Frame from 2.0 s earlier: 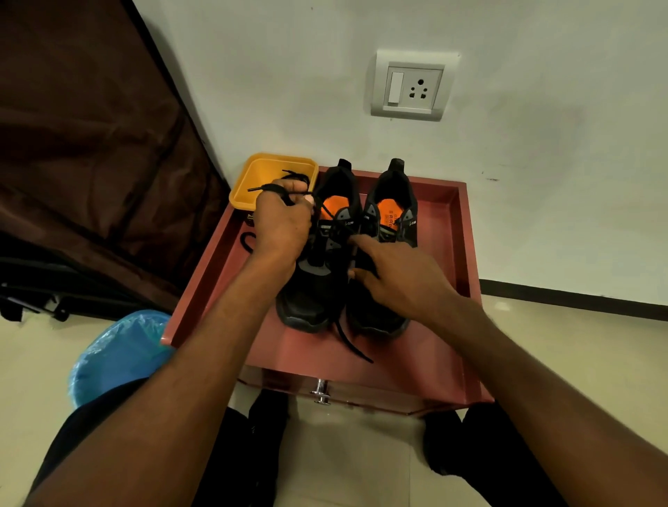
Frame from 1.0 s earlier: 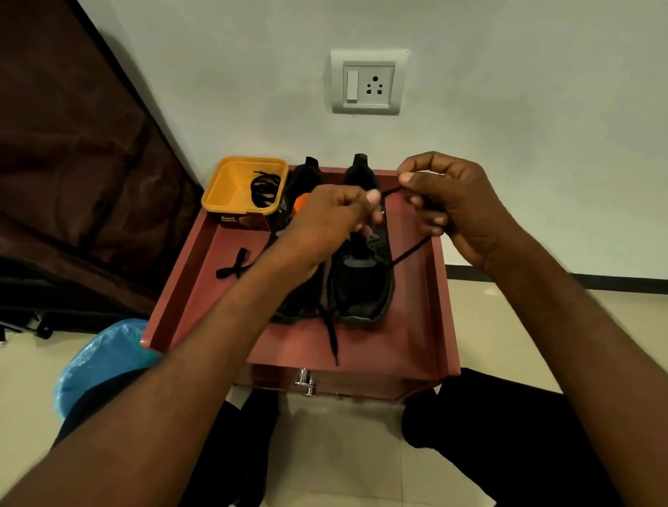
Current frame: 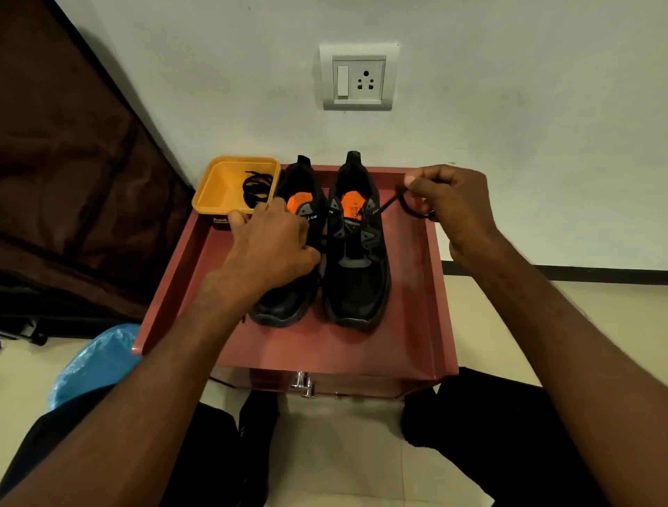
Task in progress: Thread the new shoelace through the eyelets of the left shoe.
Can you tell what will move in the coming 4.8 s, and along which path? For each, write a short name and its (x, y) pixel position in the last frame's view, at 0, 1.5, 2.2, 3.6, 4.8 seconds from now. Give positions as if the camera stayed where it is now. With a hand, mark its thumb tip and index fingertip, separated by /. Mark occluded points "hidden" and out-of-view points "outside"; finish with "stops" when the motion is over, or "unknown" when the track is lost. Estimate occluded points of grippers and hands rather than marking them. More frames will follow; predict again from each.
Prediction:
black shoelace: (402, 194) (356, 221) (354, 226) (364, 236) (366, 236)
left hand: (307, 246)/(299, 249) (349, 239)/(348, 230) (348, 231)/(349, 234) (352, 239)/(361, 237) (351, 240)/(354, 229)
right hand: (411, 182)/(409, 183) (367, 215)/(364, 211) (385, 244)/(352, 217) (379, 238)/(363, 225) (374, 239)/(370, 238)

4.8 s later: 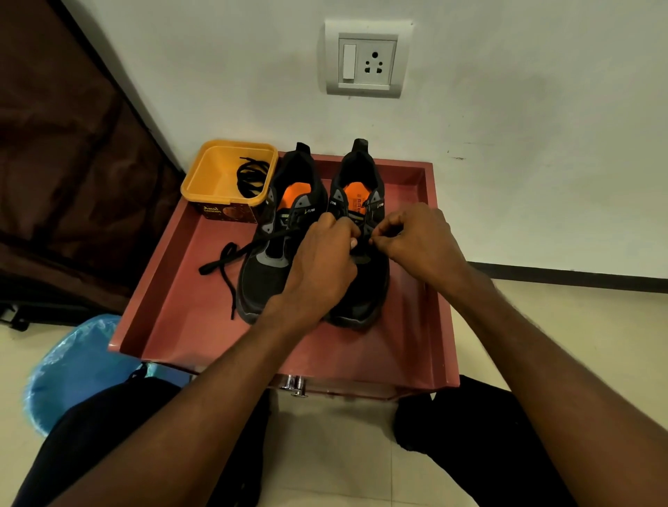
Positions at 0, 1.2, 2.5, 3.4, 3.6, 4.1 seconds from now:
black shoelace: (367, 234) (408, 222) (406, 210) (385, 240) (394, 231) (390, 235)
left hand: (351, 237)/(354, 226) (333, 222)/(351, 217) (326, 239)/(344, 236) (340, 240)/(360, 233) (337, 240)/(354, 236) (340, 240)/(354, 237)
right hand: (376, 237)/(371, 236) (427, 210)/(420, 221) (419, 201)/(416, 204) (381, 247)/(384, 242) (390, 238)/(391, 238) (383, 242)/(384, 241)

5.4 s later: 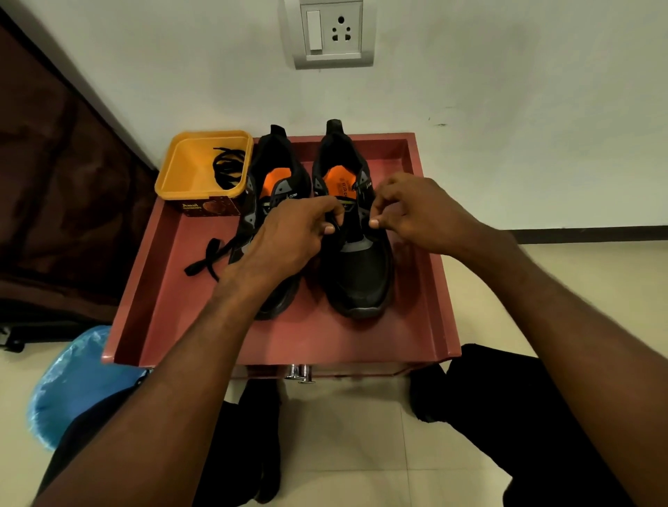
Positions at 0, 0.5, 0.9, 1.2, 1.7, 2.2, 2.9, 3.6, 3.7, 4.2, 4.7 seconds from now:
black shoelace: (374, 217) (401, 209) (376, 215) (379, 210) (377, 226) (373, 208) (309, 173) (325, 194) (329, 192) (333, 189) (336, 188)
left hand: (314, 228)/(338, 225) (311, 230)/(334, 226) (329, 223)/(346, 203) (321, 224)/(327, 204) (304, 160)/(311, 182) (297, 135)/(331, 168) (289, 161)/(292, 157) (332, 176)/(325, 182) (327, 174)/(325, 184) (327, 184)/(322, 190) (318, 192)/(313, 184)
right hand: (368, 224)/(372, 220) (409, 190)/(410, 178) (369, 220)/(378, 222) (379, 216)/(383, 217) (345, 197)/(327, 195) (378, 132)/(367, 127) (404, 181)/(396, 162) (340, 201)/(321, 171) (342, 197)/(328, 184) (341, 187)/(339, 186) (354, 183)/(351, 183)

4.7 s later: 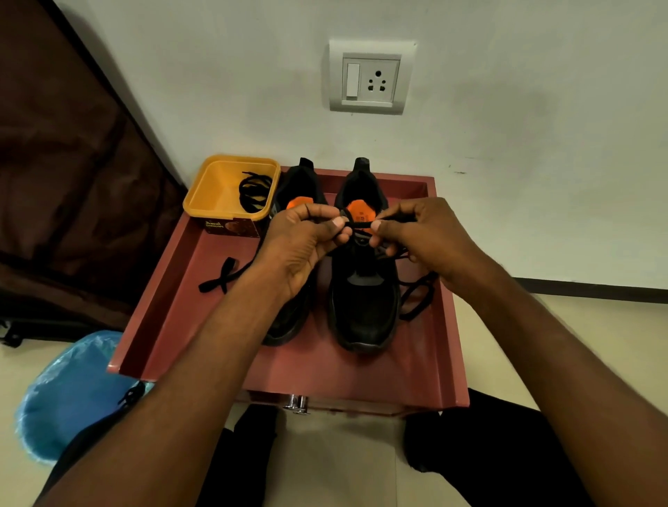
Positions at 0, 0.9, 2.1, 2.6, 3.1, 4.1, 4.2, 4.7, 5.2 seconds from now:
black shoelace: (359, 225) (368, 239) (360, 244) (338, 234) (323, 223) (318, 210) (305, 194) (336, 249) (314, 256)
left hand: (341, 226)/(337, 219) (339, 251)/(358, 222) (346, 246)/(343, 246) (338, 207)/(332, 212) (311, 171)/(309, 187) (305, 173)/(311, 179) (282, 169)/(294, 177) (324, 241)/(329, 246) (292, 201)/(291, 204)
right hand: (377, 222)/(373, 222) (369, 244)/(362, 239) (362, 249)/(353, 241) (352, 254)/(352, 235) (342, 272)/(355, 231) (344, 274)/(356, 233) (346, 274)/(356, 233) (346, 274)/(360, 242) (331, 269)/(337, 237)

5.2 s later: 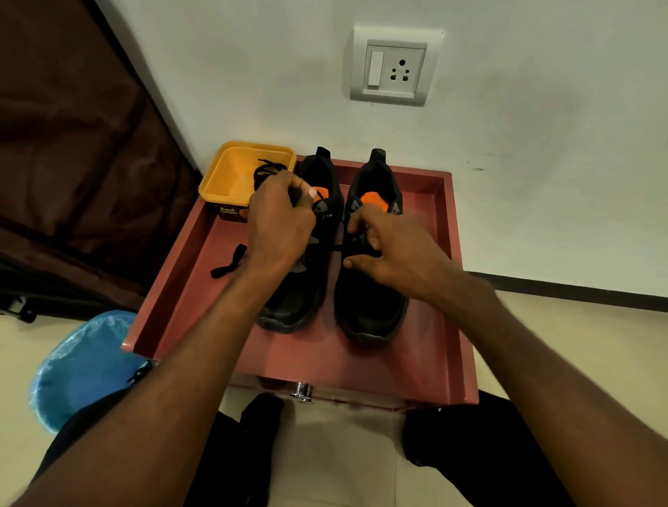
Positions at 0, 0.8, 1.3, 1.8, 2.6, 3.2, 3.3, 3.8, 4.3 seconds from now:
black shoelace: (329, 247) (350, 237) (426, 201) (407, 207) (383, 216) (379, 227) (378, 230) (390, 237) (389, 240)
left hand: (309, 190)/(308, 193) (337, 179)/(339, 170) (400, 193)/(402, 219) (396, 188)/(400, 181) (374, 228)/(369, 226) (366, 223)/(367, 227) (369, 226)/(373, 229) (382, 234)/(387, 234) (376, 240)/(382, 235)
right hand: (345, 260)/(353, 229) (374, 232)/(396, 259) (449, 174)/(447, 169) (405, 196)/(389, 210) (397, 209)/(393, 202) (400, 223)/(380, 202) (407, 242)/(376, 210) (410, 251)/(394, 227) (404, 252)/(387, 226)

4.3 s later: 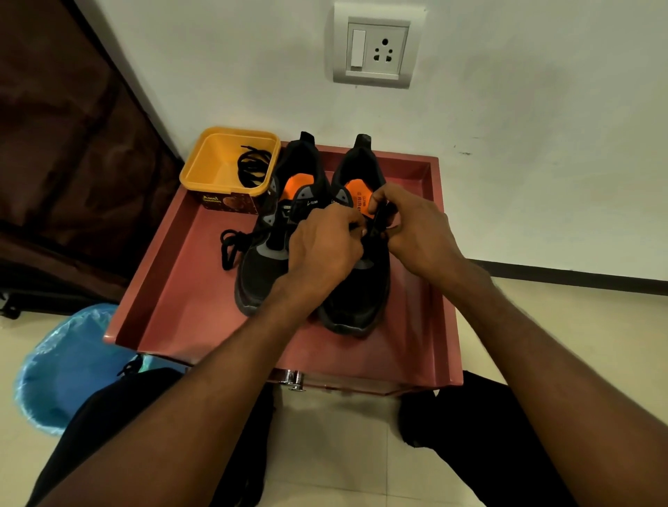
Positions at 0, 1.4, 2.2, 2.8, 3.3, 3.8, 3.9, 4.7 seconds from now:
black shoelace: (374, 226) (395, 227) (369, 225) (386, 231) (379, 219) (390, 226) (405, 232) (420, 249)
left hand: (361, 225)/(367, 221) (336, 214)/(350, 220) (337, 217)/(354, 213) (336, 220)/(352, 221) (335, 222)/(354, 221) (353, 222)/(355, 197) (354, 222)/(351, 194) (357, 198)/(347, 205)
right hand: (390, 237)/(371, 211) (458, 178)/(454, 169) (369, 224)/(377, 227) (372, 237)/(380, 235) (385, 214)/(384, 208) (383, 225)/(395, 232) (391, 219)/(399, 228) (390, 223)/(381, 215)

